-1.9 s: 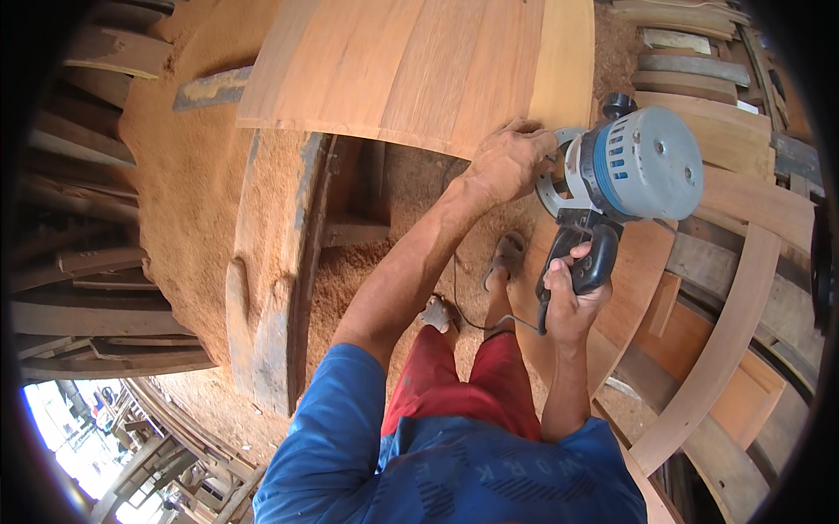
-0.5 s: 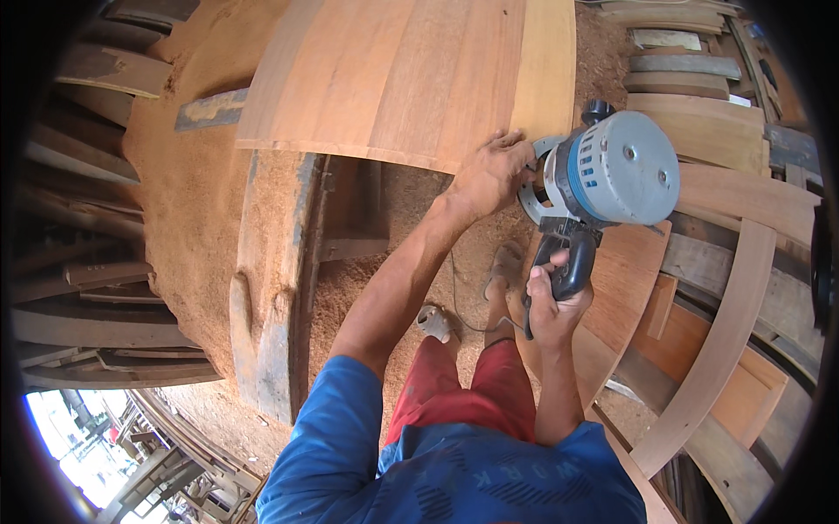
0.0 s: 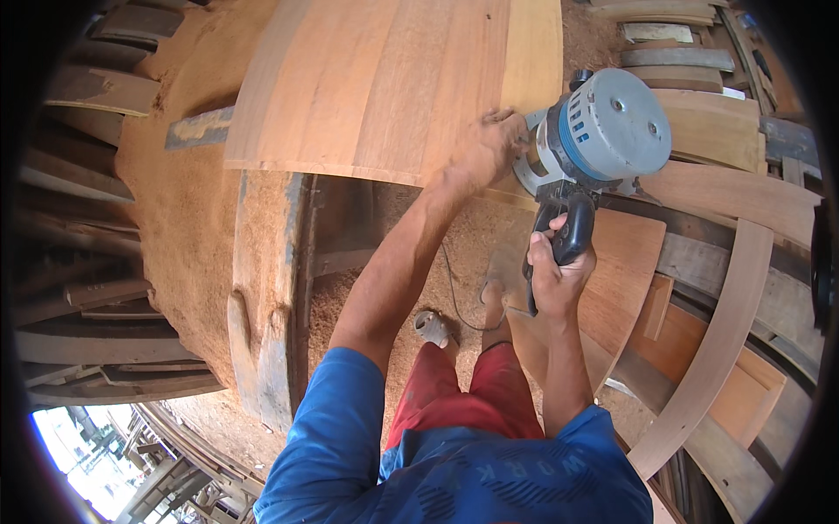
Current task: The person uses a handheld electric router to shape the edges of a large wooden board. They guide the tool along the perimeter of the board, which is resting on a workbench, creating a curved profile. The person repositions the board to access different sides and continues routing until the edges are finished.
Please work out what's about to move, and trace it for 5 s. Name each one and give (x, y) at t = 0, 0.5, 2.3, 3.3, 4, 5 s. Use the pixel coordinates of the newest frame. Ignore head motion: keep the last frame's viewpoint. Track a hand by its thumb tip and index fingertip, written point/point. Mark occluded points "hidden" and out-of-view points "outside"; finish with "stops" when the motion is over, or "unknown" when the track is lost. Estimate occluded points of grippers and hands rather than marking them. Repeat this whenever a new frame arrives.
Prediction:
grey and blue electric router: (590, 144) (593, 121) (590, 96) (588, 49) (584, 25) outside
left hand: (521, 145)/(523, 135) (527, 123)/(526, 114) (525, 102)/(527, 93) (494, 163)/(487, 123) (499, 192)/(497, 148) (584, 304)/(583, 283)
right hand: (537, 237)/(552, 226) (545, 207)/(559, 195) (546, 181)/(559, 169) (554, 120)/(563, 112) (551, 93)/(559, 82) (551, 57)/(557, 48)

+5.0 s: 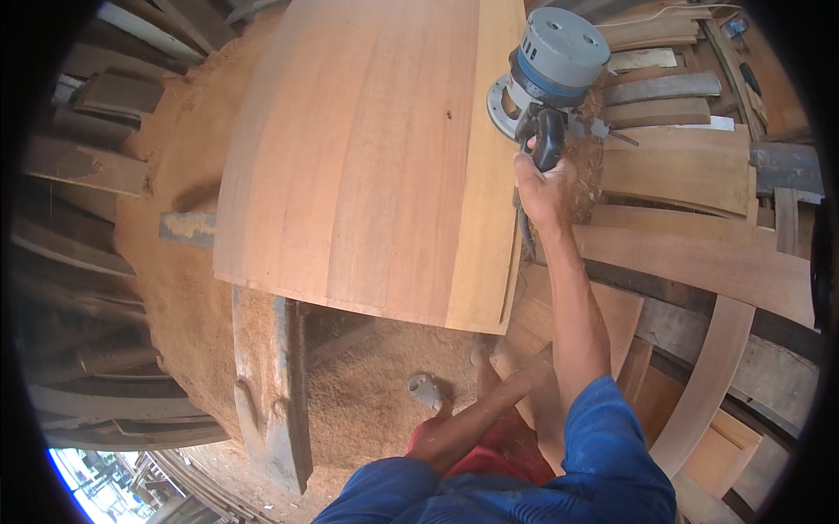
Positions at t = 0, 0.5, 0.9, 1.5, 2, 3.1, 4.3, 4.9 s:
grey and blue electric router: (548, 79) (546, 63) (548, 52) (545, 37) (544, 25) (537, 10) (539, 5) outside
left hand: (558, 381)/(559, 359) (498, 246)/(459, 193) (516, 240)/(475, 183) unknown
right hand: (519, 157)/(527, 142) (520, 135)/(528, 125) (522, 121)/(530, 111) (523, 101)/(529, 94) (523, 84)/(530, 80) (521, 62)/(525, 58) (519, 57)/(524, 53) (518, 43)/(524, 40)

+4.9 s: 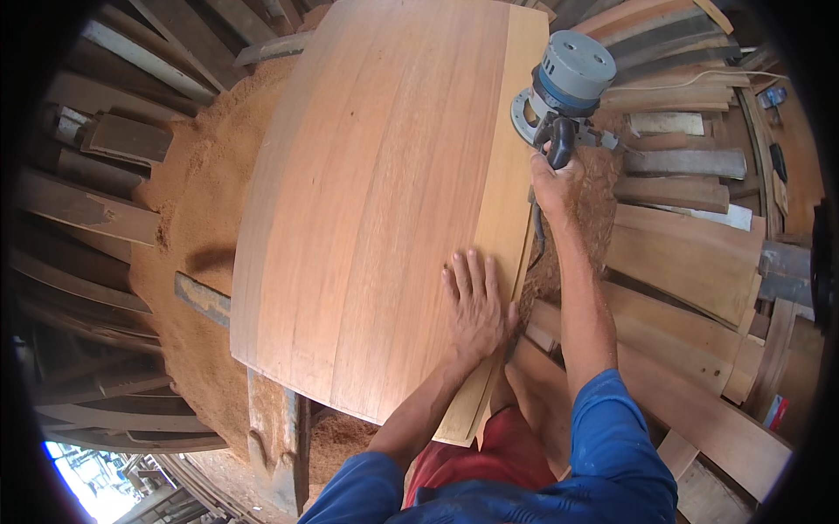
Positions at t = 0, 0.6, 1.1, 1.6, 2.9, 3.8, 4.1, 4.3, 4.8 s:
grey and blue electric router: (564, 90) (564, 85) (563, 96) (563, 76) (562, 45) (560, 36) (564, 41) (563, 51) (563, 37)
right hand: (534, 156)/(542, 148) (537, 149)/(544, 140) (534, 165)/(541, 156) (535, 139)/(543, 130) (542, 97)/(545, 95) (541, 84)/(545, 82) (542, 90)/(547, 88) (542, 105)/(548, 102) (545, 85)/(548, 85)

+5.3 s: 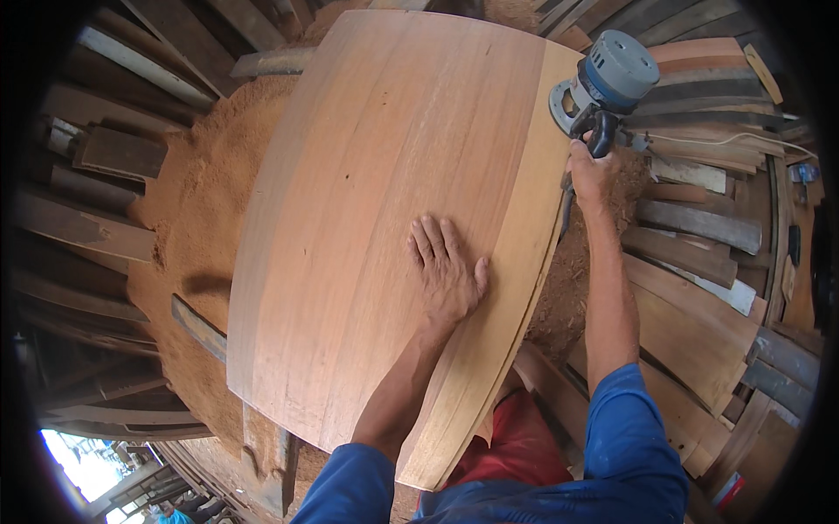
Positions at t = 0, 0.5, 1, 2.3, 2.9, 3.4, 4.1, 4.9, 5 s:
grey and blue electric router: (604, 89) (603, 70) (603, 68) (606, 74) (608, 58) (608, 50) (606, 42) (675, 149) (666, 191)
right hand: (576, 142)/(579, 139) (579, 118)/(582, 118) (579, 111)/(584, 110) (578, 124)/(581, 122) (583, 102)/(586, 101) (586, 90)/(588, 89) (586, 76)/(589, 76) (675, 164)/(673, 164) (668, 203)/(665, 210)

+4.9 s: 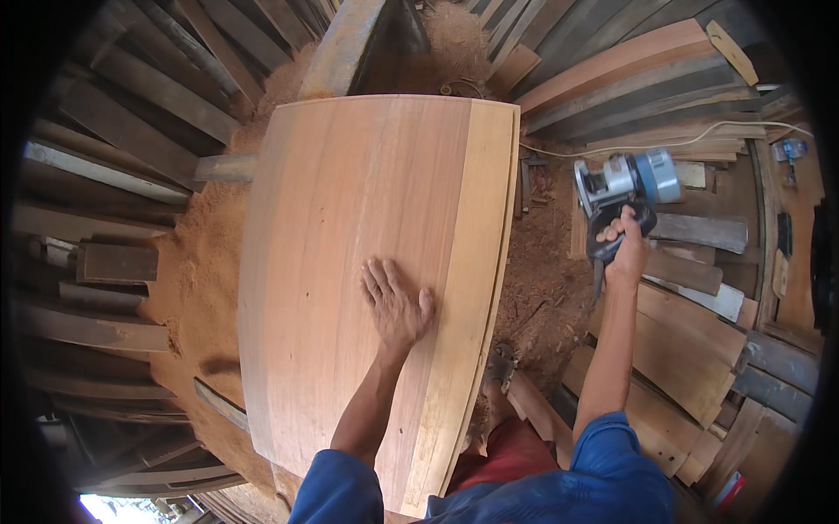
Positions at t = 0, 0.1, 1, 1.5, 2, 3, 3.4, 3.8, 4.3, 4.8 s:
grey and blue electric router: (627, 190) (621, 241) (573, 264) (588, 216) (580, 217) (565, 246) stops
large wooden panel with a pale yellow strip: (378, 278) (378, 278) (378, 278) (378, 278) (378, 278) (378, 278) (378, 278) (378, 278) (364, 320) (354, 304)
left hand: (425, 290)/(384, 262) (426, 287)/(384, 260) (415, 293)/(377, 265) (460, 272)/(421, 236) (492, 244)/(464, 209) (494, 239)/(472, 203) (526, 316)/(516, 286) (472, 442)/(489, 430) (459, 444)/(476, 437) (400, 451)/(421, 448)
right hand: (624, 213)/(624, 210) (621, 250)/(619, 257) (569, 272)/(569, 279) (585, 232)/(581, 235) (600, 247)/(595, 245) (574, 287)/(571, 289) (563, 280)/(561, 282) (500, 231)/(493, 235) (493, 227)/(491, 232) (454, 294)/(451, 293)

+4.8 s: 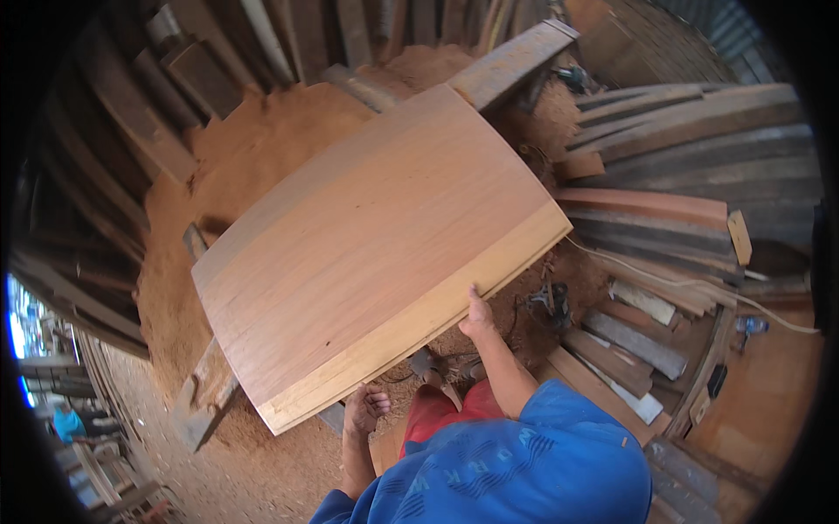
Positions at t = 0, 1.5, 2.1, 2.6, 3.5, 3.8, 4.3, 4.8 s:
large wooden panel with a pale yellow strip: (383, 252) (370, 244) (362, 264) (367, 287) (338, 292) (333, 301) (324, 327) (310, 334)
left hand: (357, 383)/(375, 390) (408, 366)/(420, 371) (380, 372)/(393, 360) (384, 400)/(397, 390) (442, 358)/(443, 349) (432, 375)/(436, 365) (399, 418)/(406, 408) (411, 424)/(414, 416)
right hand: (470, 284)/(462, 285) (533, 207)/(542, 205) (549, 226)/(559, 231) (544, 286)/(550, 291) (495, 315)/(490, 315) (492, 283)/(487, 290) (464, 278)/(460, 280) (388, 219)/(400, 209)

